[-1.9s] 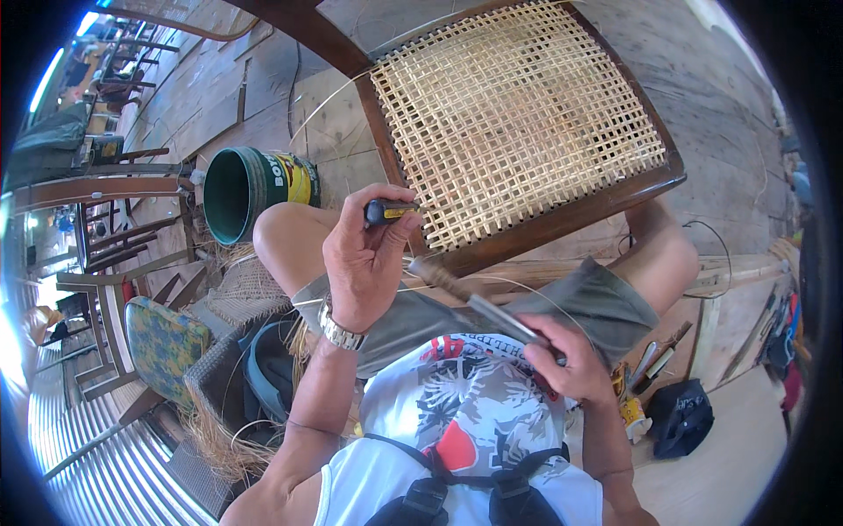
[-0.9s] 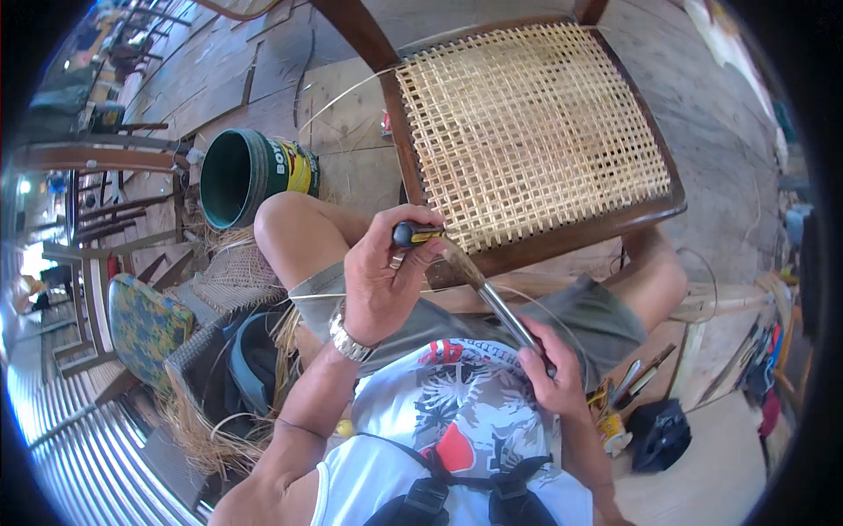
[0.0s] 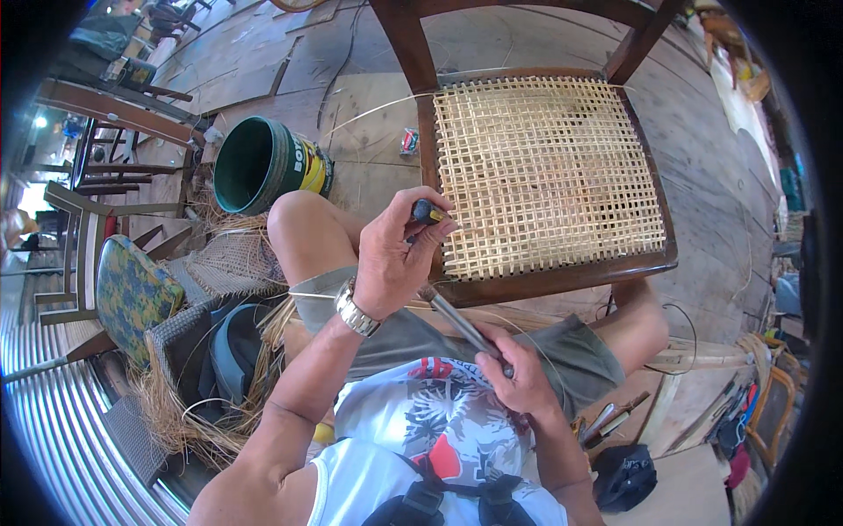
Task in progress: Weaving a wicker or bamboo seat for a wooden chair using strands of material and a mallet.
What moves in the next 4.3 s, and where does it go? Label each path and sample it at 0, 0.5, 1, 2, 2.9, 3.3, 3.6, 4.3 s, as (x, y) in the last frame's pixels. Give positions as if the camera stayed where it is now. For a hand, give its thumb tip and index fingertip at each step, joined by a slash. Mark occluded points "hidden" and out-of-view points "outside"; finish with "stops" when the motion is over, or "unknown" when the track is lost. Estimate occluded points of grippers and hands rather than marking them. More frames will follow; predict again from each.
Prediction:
black and yellow screwdriver: (433, 214) (420, 191) (425, 175) (405, 163) (453, 147) (449, 146) (462, 161) (458, 179)
metal striking tool with a wrapped end: (460, 322) (477, 291) (499, 252) (509, 253) (548, 235) (543, 225) (543, 236) (519, 265)
left hand: (446, 225)/(442, 203) (439, 200)/(425, 176) (442, 185)/(433, 164) (425, 170)/(413, 146) (467, 163)/(464, 141) (464, 159)/(454, 138) (471, 178)/(468, 156) (466, 197)/(466, 172)
right hand: (479, 360)/(471, 327) (487, 347)/(490, 314) (518, 304)/(525, 271) (521, 310)/(527, 276) (554, 291)/(558, 260) (541, 281)/(547, 251) (546, 292)/(553, 260) (537, 316)/(540, 284)

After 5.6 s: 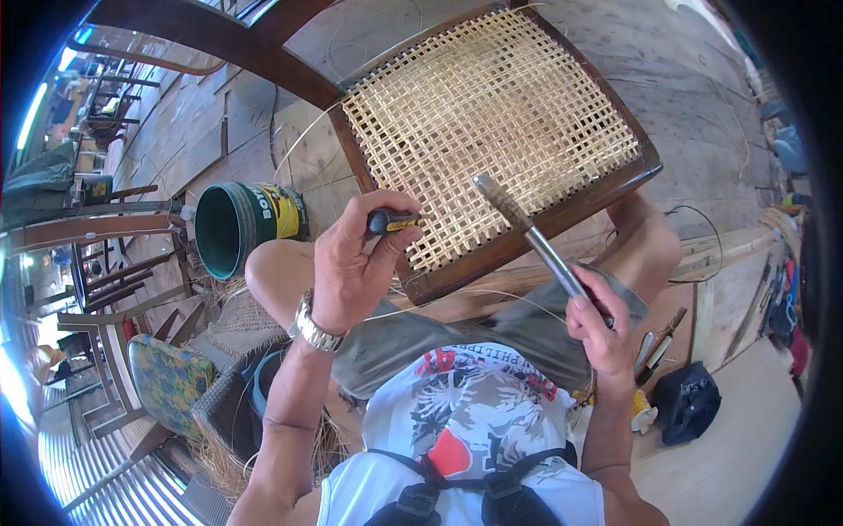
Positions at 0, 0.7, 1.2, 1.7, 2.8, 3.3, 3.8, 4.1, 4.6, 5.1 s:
black and yellow screwdriver: (398, 222) (317, 193) (371, 205) (336, 199) (345, 161) (353, 141) (332, 157) (340, 157) (313, 152) (325, 130)
metal striking tool with a wrapped end: (544, 249) (508, 252) (460, 301) (456, 265) (428, 221) (469, 173) (457, 192) (416, 255) (412, 241) (437, 162)
left hand: (415, 232)/(403, 206) (335, 195)/(316, 174) (385, 212)/(369, 189) (355, 201)/(330, 179) (363, 163)/(346, 146) (366, 147)/(351, 129) (355, 159)/(338, 143) (356, 163)/(341, 149) (332, 153)/(315, 139) (343, 134)/(328, 121)
right hand: (571, 303)/(561, 272) (534, 309)/(531, 276) (490, 328)/(478, 295) (495, 310)/(488, 277) (459, 267)/(460, 235) (489, 225)/(489, 193) (488, 246)/(483, 212) (446, 287)/(438, 252) (441, 277)/(437, 247) (458, 212)/(456, 186)

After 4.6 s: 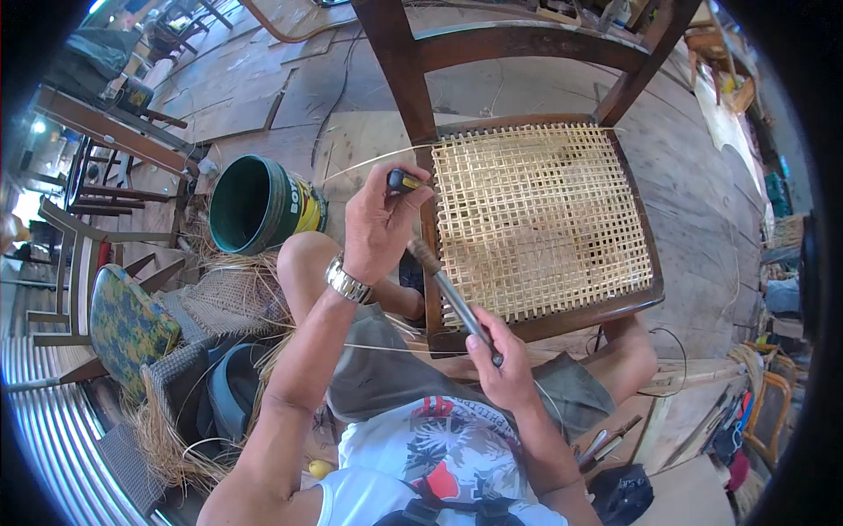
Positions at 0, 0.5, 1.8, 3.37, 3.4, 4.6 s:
black and yellow screwdriver: (408, 183) (427, 168) (414, 163) (442, 114) stops
metal striking tool with a wrapped end: (454, 299) (504, 240) (520, 235) (526, 216) (526, 213) (527, 184)
left hand: (425, 193)/(416, 173) (440, 180)/(434, 162) (430, 172)/(422, 155) (455, 121)/(444, 108) stops
right hand: (470, 339)/(472, 311) (506, 290)/(508, 265) (522, 287)/(525, 260) (528, 259)/(528, 239) (528, 255)/(528, 235) (530, 224)/(527, 204)

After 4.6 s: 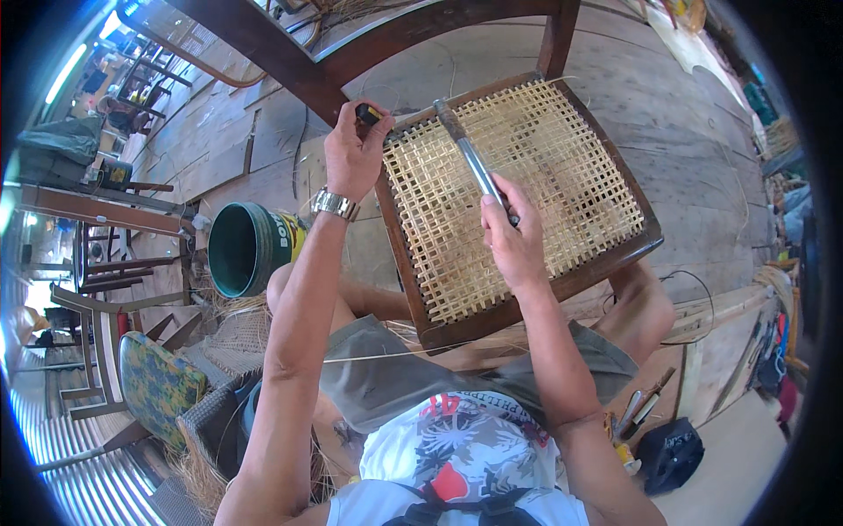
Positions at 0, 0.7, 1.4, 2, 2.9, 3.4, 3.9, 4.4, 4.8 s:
black and yellow screwdriver: (373, 117) (373, 126) (376, 119) (389, 131) (388, 151) (401, 154) (368, 156) (387, 155) (380, 151)
metal striking tool with a wrapped end: (474, 159) (487, 170) (485, 160) (468, 177) (495, 218) (496, 209) (427, 270) (435, 252) (434, 239)
left hand: (390, 121)/(375, 110) (390, 129)/(373, 121) (393, 127)/(376, 115) (403, 140)/(392, 128) (403, 157)/(393, 143) (414, 164)/(404, 149) (383, 159)/(373, 147) (402, 162)/(392, 148) (393, 154)/(381, 144)
right hand: (487, 198)/(483, 180) (505, 212)/(502, 188) (497, 200)/(495, 181) (482, 211)/(481, 188) (511, 263)/(507, 236) (507, 253)/(504, 227) (452, 299)/(444, 270) (461, 277)/(451, 257) (449, 272)/(445, 245)

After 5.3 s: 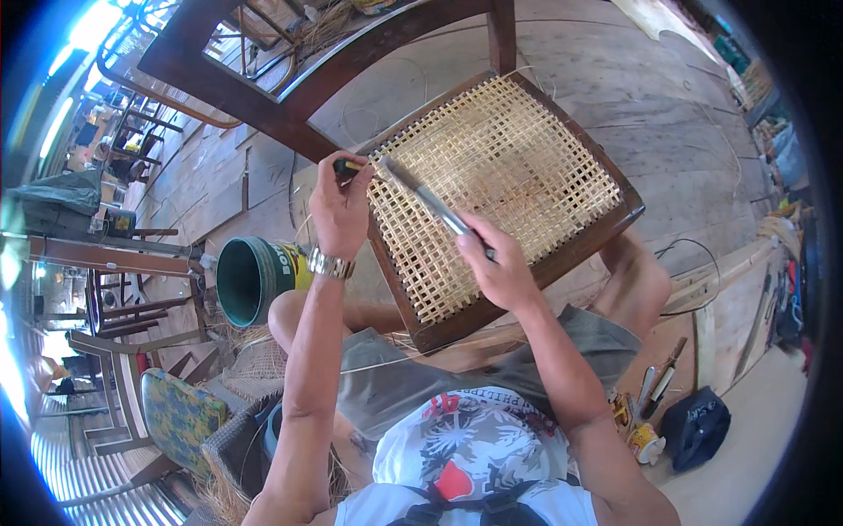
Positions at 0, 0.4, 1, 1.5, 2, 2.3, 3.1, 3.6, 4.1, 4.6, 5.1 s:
black and yellow screwdriver: (352, 167) (372, 175) (353, 191) (355, 177) (329, 172) (335, 160) (331, 153) (331, 145) (364, 120) (352, 139) (356, 127)
metal striking tool with a wrapped end: (436, 205) (464, 215) (447, 276) (426, 246) (478, 219) (412, 247) (387, 253) (407, 205) (450, 144) (445, 151) (445, 159)
left hand: (370, 170)/(356, 159) (387, 183)/(372, 171) (367, 195)/(354, 183) (369, 182)/(353, 173) (345, 173)/(329, 168) (351, 163)/(336, 156) (347, 155)/(332, 148) (346, 142)/(329, 137) (376, 129)/(362, 120) (366, 139)/(351, 131) (368, 131)/(355, 125)
right hand: (458, 241)/(452, 218) (494, 253)/(488, 226) (478, 311)/(470, 286) (444, 277)/(437, 256) (506, 260)/(500, 231) (438, 277)/(431, 251) (408, 270)/(396, 250) (422, 232)/(422, 215) (457, 181)/(457, 167) (464, 193)/(460, 170) (461, 194)/(458, 173)

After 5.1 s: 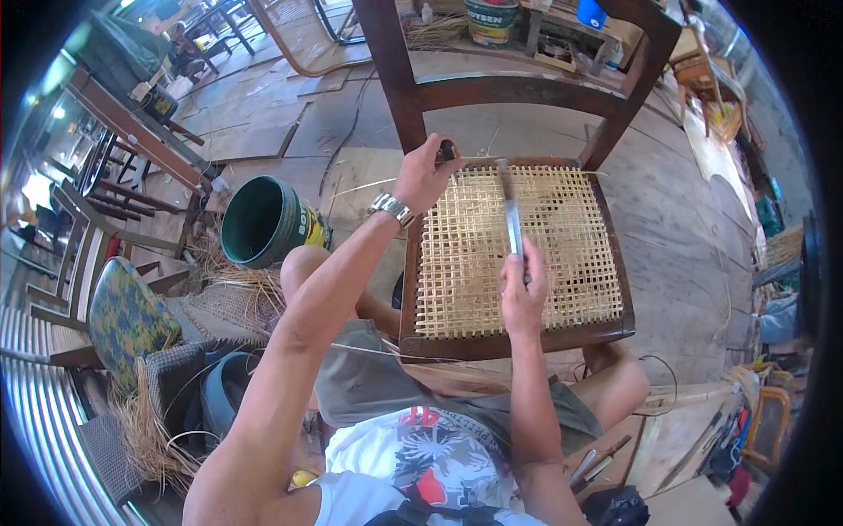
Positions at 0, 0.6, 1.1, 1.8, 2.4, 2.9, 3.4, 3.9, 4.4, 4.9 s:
black and yellow screwdriver: (452, 153) (448, 162) (451, 168) (437, 189) (436, 180) (425, 192) (438, 203) (419, 205) (458, 204) (399, 220)
metal striking tool with a wrapped end: (512, 220) (526, 225) (523, 229) (467, 292) (494, 282) (469, 299) (444, 307) (531, 311) (495, 279) (532, 305)
left hand: (460, 162)/(451, 150) (457, 175)/(448, 161) (460, 179)/(452, 164) (448, 200)/(442, 185) (450, 192)/(442, 177) (436, 202)/(427, 188) (444, 215)/(436, 198) (433, 214)/(425, 199) (462, 218)/(457, 201) (412, 230)/(408, 212)
right hand: (513, 254)/(516, 235) (525, 262)/(525, 242) (522, 266)/(526, 246) (489, 325)/(487, 300) (506, 318)/(506, 294) (485, 334)/(485, 312) (453, 335)/(451, 311) (526, 361)/(537, 333) (502, 319)/(507, 295) (522, 359)/(531, 329)

